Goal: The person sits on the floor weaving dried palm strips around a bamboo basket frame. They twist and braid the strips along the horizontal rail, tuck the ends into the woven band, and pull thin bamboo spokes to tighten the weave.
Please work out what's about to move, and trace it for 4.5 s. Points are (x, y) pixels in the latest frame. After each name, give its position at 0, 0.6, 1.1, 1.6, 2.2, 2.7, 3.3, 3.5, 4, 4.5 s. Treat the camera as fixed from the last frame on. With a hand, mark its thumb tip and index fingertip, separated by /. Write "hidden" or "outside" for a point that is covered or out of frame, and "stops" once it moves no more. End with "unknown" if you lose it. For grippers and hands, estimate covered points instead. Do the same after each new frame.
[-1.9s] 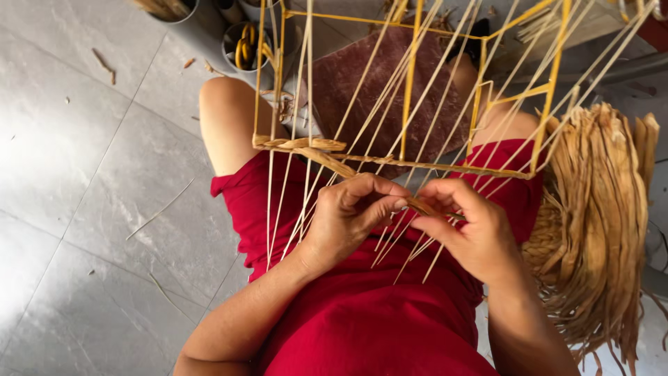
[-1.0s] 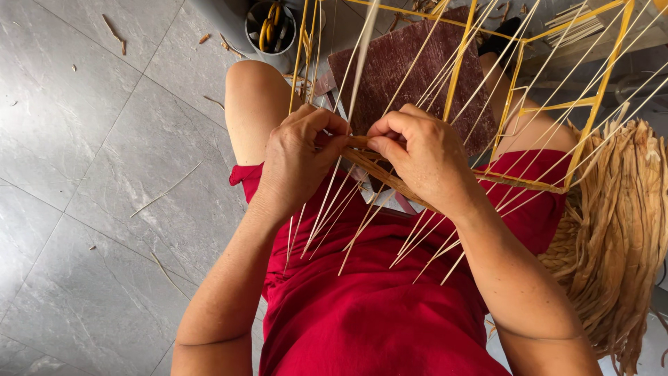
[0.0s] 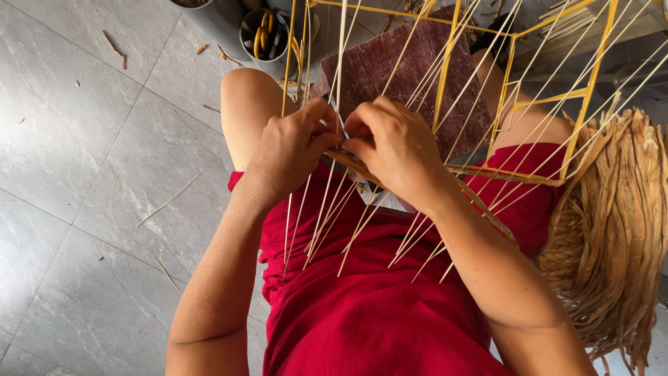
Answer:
dried palm strip: (459, 188) (403, 174) (433, 105) (445, 97) (388, 147) (387, 151) (378, 158) (387, 160) (359, 192) (405, 190)
dried palm strip: (366, 149) (393, 155) (369, 158) (395, 172) (423, 194) (404, 184) (380, 153) (391, 142) (447, 131) (446, 101)
left hand: (337, 135)/(327, 127) (339, 135)/(349, 137) (349, 140)/(347, 139) (343, 132)/(343, 134) (362, 135)/(369, 137) (326, 106)/(327, 98) (368, 162)/(370, 154) (370, 153)/(365, 151) (366, 139)/(357, 140) (364, 150)/(360, 143)
right hand: (344, 146)/(355, 130) (428, 191)/(429, 181) (382, 146)/(378, 137) (418, 100)/(405, 102) (389, 146)/(394, 125) (399, 165)/(406, 155) (386, 154)/(387, 146) (398, 140)/(402, 126) (368, 203)/(369, 201) (379, 108)/(375, 99)

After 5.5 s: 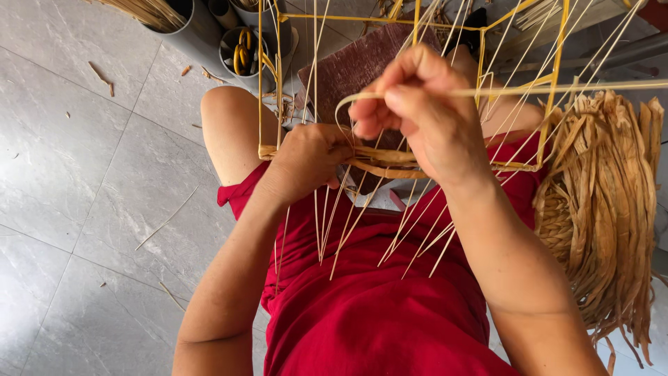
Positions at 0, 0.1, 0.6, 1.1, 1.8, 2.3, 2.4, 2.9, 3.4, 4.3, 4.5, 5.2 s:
dried palm strip: (397, 173) (397, 178) (391, 181) (390, 179) (408, 105) (434, 76) (439, 97) (469, 163) (387, 159) (404, 159) (416, 160) (418, 163)
dried palm strip: (402, 158) (402, 153) (388, 164) (404, 157) (401, 168) (412, 182) (412, 182) (405, 178) (400, 174) (403, 168) (425, 143) (467, 121)
left hand: (351, 148)/(351, 147) (354, 151)/(368, 142) (354, 128)/(357, 145) (356, 145)/(345, 112) (368, 144)/(364, 140) (360, 150)/(357, 148) (358, 149)/(355, 146) (369, 136)/(358, 138) (371, 133)/(369, 149) (365, 141)/(364, 132) (384, 156)/(379, 148) (374, 152)/(370, 147)
right hand: (394, 91)/(389, 91) (392, 65)/(388, 60) (401, 169)/(398, 163) (396, 196)/(408, 175) (403, 141)/(405, 134) (391, 112)/(388, 107) (410, 111)/(403, 111) (387, 121)/(378, 121) (399, 163)/(404, 156) (417, 182)/(421, 172) (436, 144)/(440, 135) (449, 92)/(441, 95)

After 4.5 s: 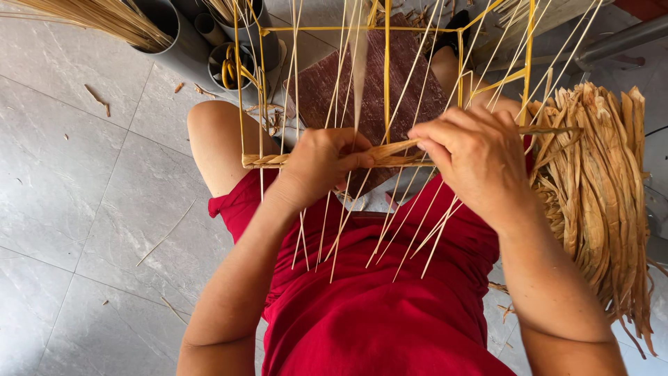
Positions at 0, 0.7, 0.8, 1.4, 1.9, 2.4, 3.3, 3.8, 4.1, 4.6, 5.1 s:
yellow basket frame with bamboo spokes: (387, 98) (387, 98) (386, 99) (384, 97) (386, 98) (384, 97) (381, 95) (379, 95) (377, 95) (378, 95) (375, 88)
dried palm strip: (402, 162) (404, 164) (405, 164) (393, 169) (389, 173) (382, 177) (424, 109) (387, 135) (388, 96) (410, 168) (430, 184)
dried palm strip: (409, 144) (448, 121) (450, 90) (478, 117) (391, 162) (395, 159) (397, 161) (474, 163) (473, 164) (420, 165) (434, 165)
left hand: (371, 159)/(366, 152) (360, 156)/(356, 152) (360, 151)/(355, 150) (373, 154)/(372, 145) (371, 134)/(370, 152) (374, 142)/(371, 138) (379, 152)/(364, 151) (374, 141)/(368, 141) (376, 146)/(373, 141) (373, 167)/(369, 143) (358, 173)/(360, 150)
right hand: (419, 145)/(422, 136) (428, 93)/(421, 97) (451, 94)/(438, 98) (387, 108)/(373, 103) (403, 164)/(401, 159) (386, 192)/(397, 180) (401, 149)/(413, 139) (400, 129)/(401, 100) (387, 130)/(409, 75) (427, 162)/(425, 156) (442, 200)/(456, 193)

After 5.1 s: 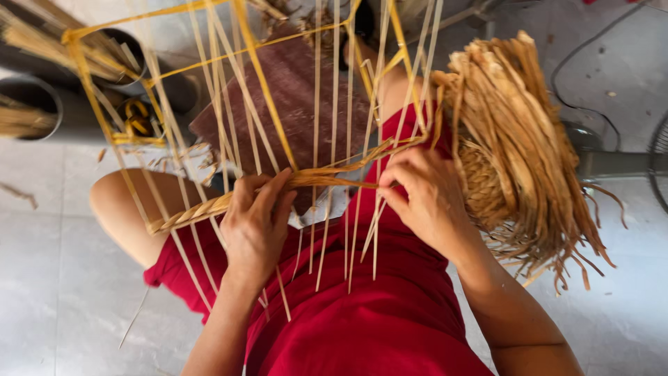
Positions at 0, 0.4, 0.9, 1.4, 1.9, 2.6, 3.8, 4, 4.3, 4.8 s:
dried palm strip: (360, 184) (387, 219) (385, 220) (395, 222) (395, 222) (395, 222) (371, 223) (378, 208) (376, 204) (376, 201)
dried palm strip: (360, 163) (367, 159) (364, 157) (365, 158) (365, 158) (365, 158) (317, 171) (314, 170) (402, 146) (400, 145)
long dried palm strip: hidden hidden (489, 121) (495, 139) (439, 171) (415, 203) (431, 175) (430, 173) (429, 172) (427, 166)
left hand: (291, 193)/(284, 171) (322, 191)/(319, 178) (311, 195)/(311, 185) (363, 197)/(367, 184) (374, 156)/(382, 137) (324, 170)/(325, 152) (303, 195)/(306, 188) (289, 173)/(288, 170) (298, 163)/(293, 157) (294, 164)/(292, 155)
right hand: (380, 193)/(389, 183) (453, 139)/(453, 130) (478, 120)/(494, 115) (497, 140)/(503, 129) (458, 173)/(458, 167) (501, 136)/(498, 122) (326, 170)/(326, 164) (319, 174)/(322, 165) (313, 171)/(317, 162) (318, 164)/(318, 159)

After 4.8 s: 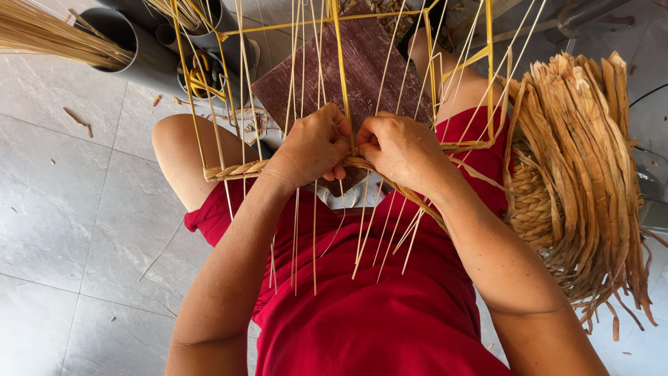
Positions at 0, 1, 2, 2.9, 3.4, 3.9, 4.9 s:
dried palm strip: (415, 198) (410, 190) (425, 79) (423, 75) (417, 62) (455, 78) (469, 132)
dried palm strip: (454, 147) (371, 152) (438, 145) (432, 148) (412, 159) (420, 165) (433, 171)
long dried palm strip: (478, 174) (490, 186) (459, 172) (472, 180) (434, 167) (431, 156) (436, 159)
left hand: (342, 145)/(342, 136) (348, 151)/(342, 137) (371, 135)/(363, 132) (370, 130)/(362, 127) (362, 136)/(361, 132) (364, 138)/(365, 137) (390, 146)/(386, 143)
right hand: (365, 150)/(366, 145) (385, 161)/(393, 156) (373, 188)/(360, 186) (382, 186)/(376, 177) (388, 81)/(387, 74) (481, 50)/(483, 54) (430, 120)/(438, 114)

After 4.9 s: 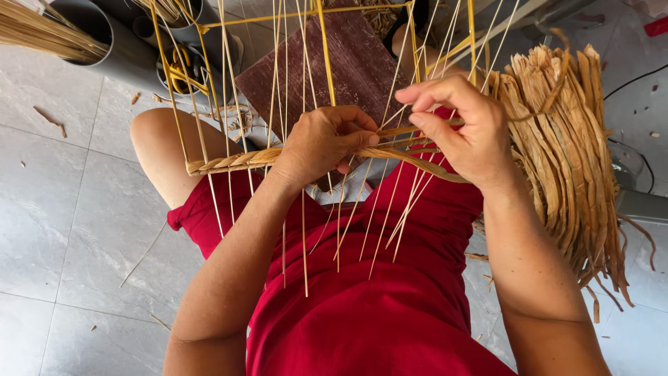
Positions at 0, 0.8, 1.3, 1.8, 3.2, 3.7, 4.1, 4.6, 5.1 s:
dried palm strip: (454, 122) (408, 144) (390, 142) (425, 146) (407, 163) (403, 160) (410, 162) (399, 156) (395, 155)
dried palm strip: (420, 163) (413, 160) (393, 156) (446, 122) (436, 115) (445, 65) (402, 139) (390, 143) (400, 138)
long dried palm strip: (423, 150) (418, 153) (395, 150) (440, 171) (389, 97) (389, 75) (397, 132) (390, 146) (406, 133)
left hand: (377, 138)/(373, 136) (354, 123)/(346, 120) (352, 122)/(345, 111) (375, 147)/(376, 143) (368, 138)/(365, 135) (365, 131)/(358, 130) (376, 129)/(377, 132) (371, 117)/(375, 132) (377, 131)/(367, 110)
right hand: (416, 111)/(423, 105) (423, 154)/(435, 144) (396, 167)/(409, 152) (452, 120)/(447, 112) (397, 86)/(392, 82) (435, 112)/(426, 109) (388, 103)/(398, 79) (396, 146)/(406, 140) (407, 157)/(418, 151)

